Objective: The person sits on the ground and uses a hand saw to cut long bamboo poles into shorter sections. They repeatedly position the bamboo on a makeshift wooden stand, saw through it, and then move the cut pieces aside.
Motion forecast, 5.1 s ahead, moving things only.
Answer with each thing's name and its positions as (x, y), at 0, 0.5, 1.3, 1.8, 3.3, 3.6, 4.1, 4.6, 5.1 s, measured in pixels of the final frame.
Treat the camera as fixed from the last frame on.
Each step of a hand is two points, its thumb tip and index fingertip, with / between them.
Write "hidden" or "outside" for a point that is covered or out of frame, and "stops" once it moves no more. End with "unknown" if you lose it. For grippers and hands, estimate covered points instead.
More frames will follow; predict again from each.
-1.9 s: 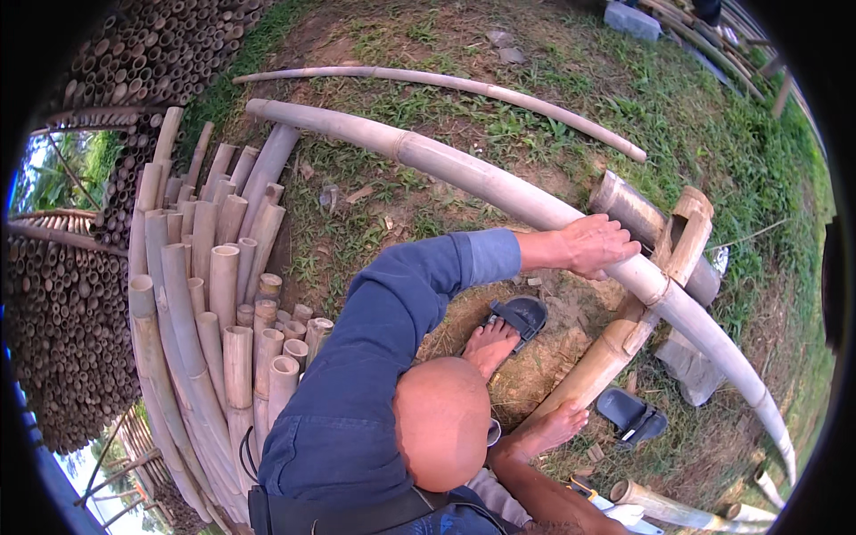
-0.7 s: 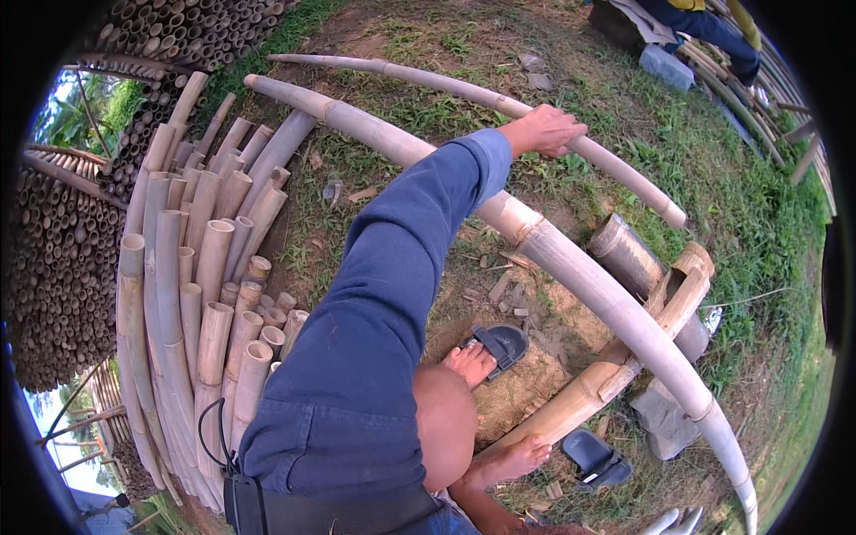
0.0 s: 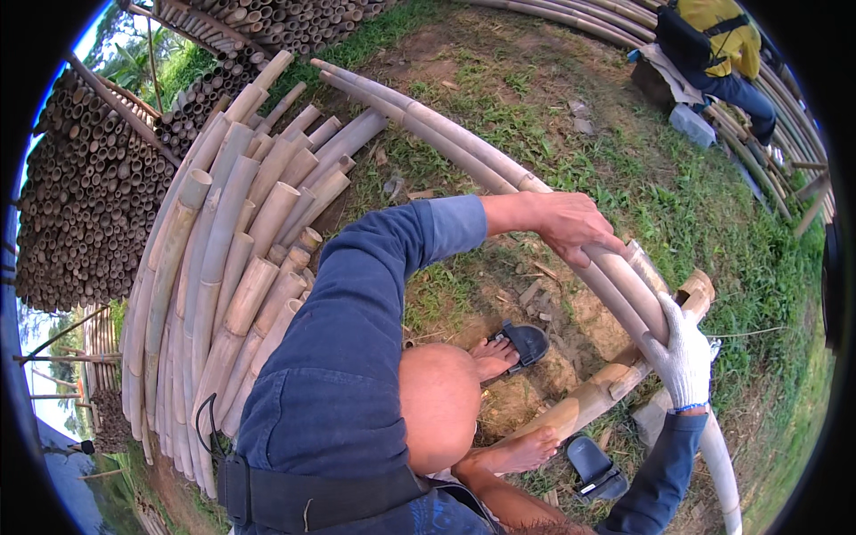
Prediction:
long thick bamboo pole: (639, 334) (639, 334) (639, 334) (639, 334) (683, 397) (683, 393) (685, 398) (683, 394) (685, 389)
thin split bamboo strip: (502, 163) (539, 193) (562, 222) (564, 230) (543, 216) (554, 220) (560, 228) (565, 227) (553, 212)
hand saw with yellow and black handle: outside outside outside outside (664, 393) (665, 397) (642, 432) (683, 382) (682, 374)
left hand: (580, 263)/(622, 257) (594, 282)/(609, 258) (609, 300)/(624, 265) (609, 306)/(627, 264) (593, 302)/(618, 262) (593, 298)/(615, 261) (594, 299)/(616, 261) (593, 295)/(613, 256) (606, 280)/(619, 240)
right hand: (651, 342)/(664, 298) (638, 334)/(653, 300) (494, 528)/outside (508, 500)/(516, 519) (594, 403)/(612, 409) (597, 397)/(614, 403) (565, 433)/(606, 430) (614, 385)/(648, 381) (620, 382)/(652, 379)

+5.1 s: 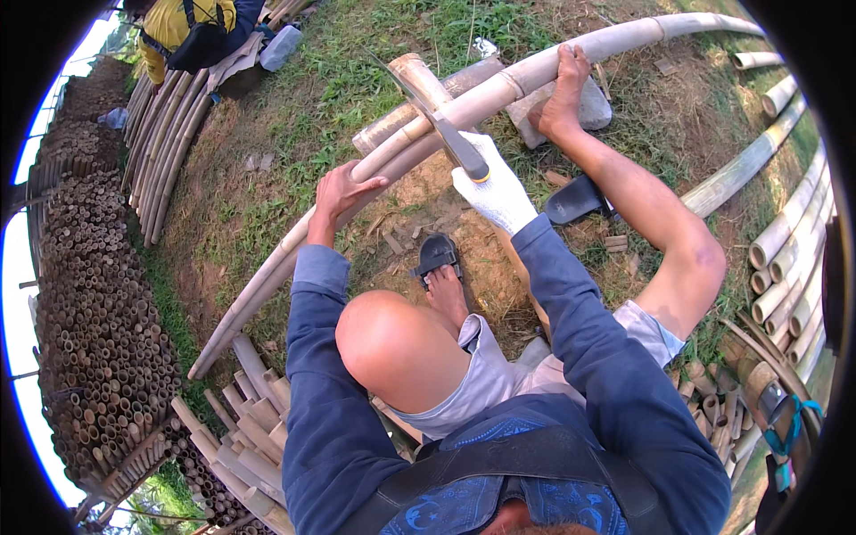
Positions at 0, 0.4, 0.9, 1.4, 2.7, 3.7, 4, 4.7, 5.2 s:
long thick bamboo pole: (490, 96) (485, 101) (478, 107) (467, 113) (466, 116) (466, 111) (484, 105) (487, 98) (501, 94)
thin split bamboo strip: (294, 238) (316, 230) (348, 218) stops
hand saw with yellow and black handle: (436, 120) (432, 127) (444, 143) (449, 182) (484, 252) (462, 216) (437, 145) (433, 155) (428, 135)
left hand: (381, 175)/(353, 155) (419, 171)/(391, 146) (415, 177)/(391, 150) (403, 185)/(382, 157) (401, 187)/(377, 159) (402, 183)/(380, 157) (409, 178)/(387, 150) (415, 181)/(394, 155) (412, 176)/(392, 147)
right hand: (460, 179)/(464, 142) (455, 179)/(461, 141) (464, 201)/(472, 160) (474, 264)/(485, 221) (523, 345)/(530, 305) (505, 294)/(510, 254) (465, 200)/(468, 167) (467, 200)/(468, 169) (457, 183)/(458, 153)

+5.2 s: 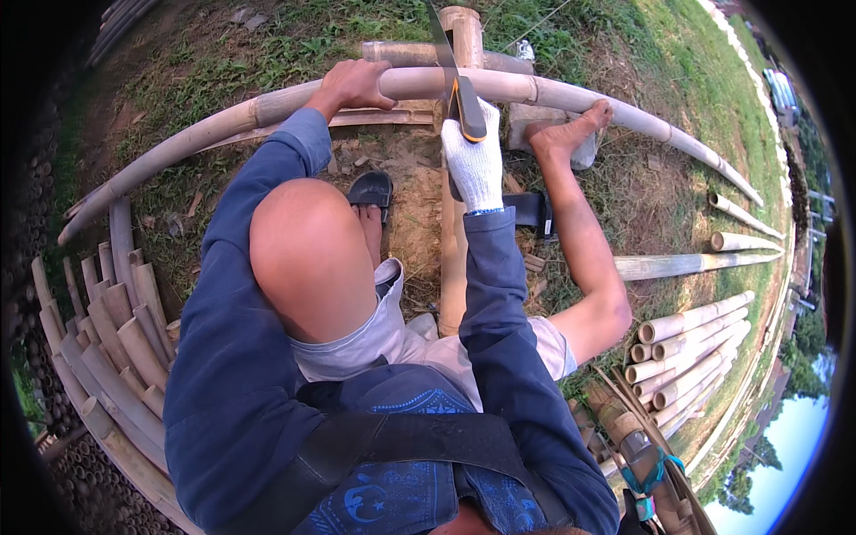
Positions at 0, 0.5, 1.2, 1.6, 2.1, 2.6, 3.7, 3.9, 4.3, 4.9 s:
long thick bamboo pole: (504, 86) (494, 83) (490, 81) (487, 81) (477, 80) (480, 79) (480, 78) (492, 82) (486, 85) (482, 81)
hand saw with yellow and black handle: (453, 78) (452, 89) (450, 75) (448, 106) (442, 176) (445, 235) (449, 226) (444, 112) (445, 190) (449, 209)
left hand: (384, 106)/(380, 71) (384, 107)/(379, 69) (375, 105)/(370, 74) (376, 108)/(372, 75) (369, 109)/(365, 76) (367, 109)/(364, 79) (373, 111)/(370, 76) (412, 106)/(407, 68) (411, 108)/(404, 82) (409, 105)/(404, 81)
right hand: (444, 134)/(463, 108) (450, 156)/(468, 127) (425, 137)/(447, 109) (439, 169)/(461, 139) (441, 242)/(462, 206) (450, 302)/(470, 266) (453, 296)/(474, 260) (437, 173)/(458, 145) (443, 264)/(466, 229) (451, 283)/(471, 249)

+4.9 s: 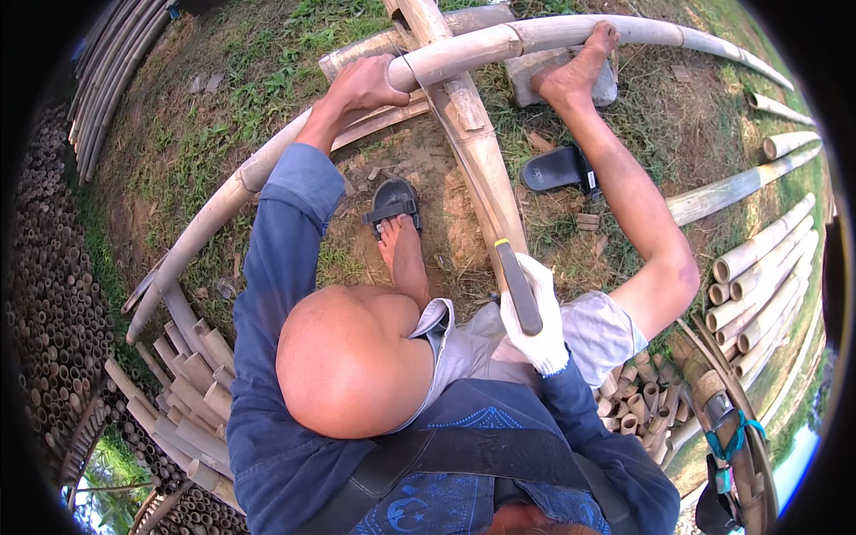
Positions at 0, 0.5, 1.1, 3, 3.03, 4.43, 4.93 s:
long thick bamboo pole: (475, 49) (621, 27) (621, 27) (621, 27) (621, 27) (621, 27) (669, 39)
hand saw with yellow and black handle: (484, 203) (431, 116) (400, 113) (306, 448) (306, 448) (451, 79) (682, 160)
shorter cut bamboo section: hidden (217, 206) (251, 265) outside outside hidden hidden
left hand: (409, 99)/(396, 73) (374, 107)/(368, 78) (422, 203)/(404, 117) outside outside (380, 146)/(381, 147) (444, 87)/(431, 33)
right hand: (501, 286)/(514, 247) (440, 182)/(455, 144) (416, 162)/(420, 141) (220, 342)/(187, 322) (237, 314)/(203, 297) (464, 188)/(450, 150) (613, 146)/(605, 142)

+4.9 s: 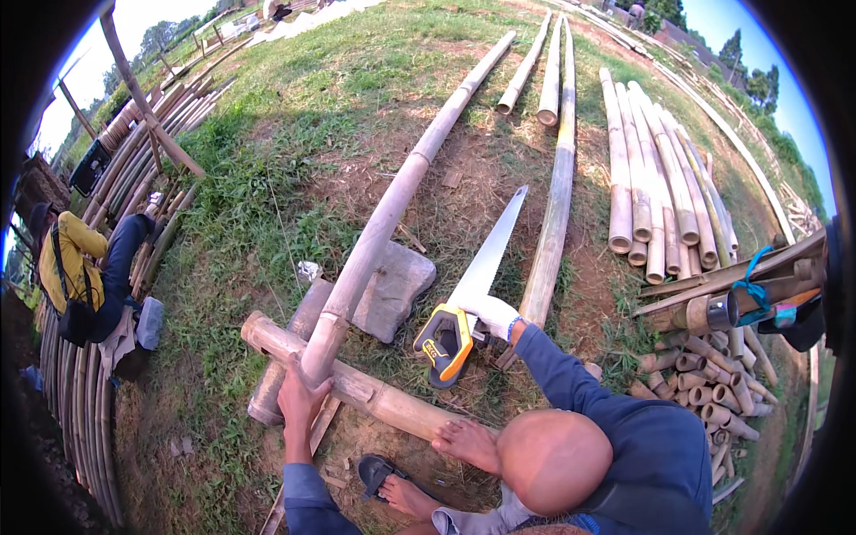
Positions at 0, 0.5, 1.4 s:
long thick bamboo pole: (405, 183) (382, 238) (360, 286)
hand saw with yellow and black handle: (476, 281) (469, 287) (459, 301)
left hand: (330, 383)/(291, 353) (295, 492)/(261, 479) (312, 449)/(285, 426)
right hand: (458, 301)/(454, 302) (467, 306)/(479, 293) (445, 352)/(451, 330)

